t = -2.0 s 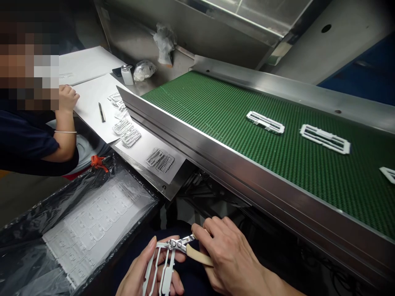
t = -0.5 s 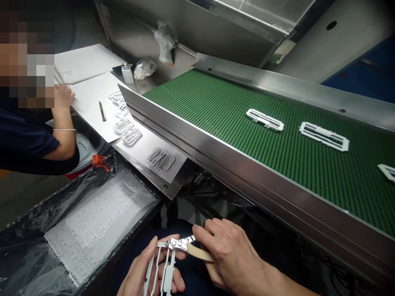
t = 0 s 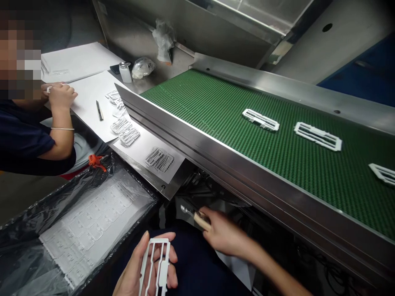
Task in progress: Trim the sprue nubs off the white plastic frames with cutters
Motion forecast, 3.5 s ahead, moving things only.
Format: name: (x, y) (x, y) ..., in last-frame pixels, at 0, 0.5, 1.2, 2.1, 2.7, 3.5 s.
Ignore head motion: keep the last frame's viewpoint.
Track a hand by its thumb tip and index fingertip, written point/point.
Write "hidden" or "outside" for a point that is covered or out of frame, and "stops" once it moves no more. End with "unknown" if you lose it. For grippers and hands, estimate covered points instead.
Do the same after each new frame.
cutters with beige handles: (199, 219) (196, 228) (204, 243) (201, 243) (203, 241) (216, 228)
white slotted plastic frame: (155, 267) (164, 218) (175, 258) (177, 260) (175, 262) (169, 262)
left hand: (150, 230)/(172, 234) (184, 216)/(174, 207) (192, 239)/(191, 228) (192, 243)/(195, 230) (193, 244)/(193, 234) (166, 226)/(177, 220)
right hand: (211, 235)/(199, 222) (214, 241)/(200, 216) (219, 254)/(204, 230) (222, 254)/(204, 231) (219, 253)/(209, 245) (223, 237)/(215, 226)

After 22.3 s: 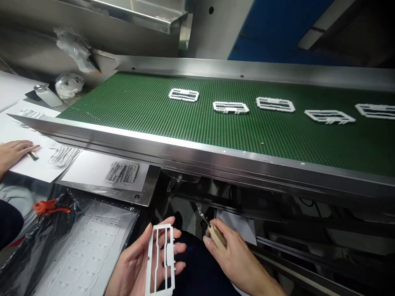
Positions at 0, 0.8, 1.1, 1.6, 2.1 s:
cutters with beige handles: (211, 229) (187, 257) (175, 263) (164, 250) (162, 249)
white slotted plastic frame: (160, 260) (158, 251) (157, 247) (147, 241) (144, 240)
left hand: (155, 226)/(173, 219) (149, 226)/(158, 215) (147, 225)/(151, 218) (138, 225)/(137, 220) (138, 225)/(134, 220)
right hand: (206, 237)/(209, 240) (176, 281)/(179, 263) (163, 282)/(165, 260) (164, 266)/(169, 247) (159, 263)/(169, 254)

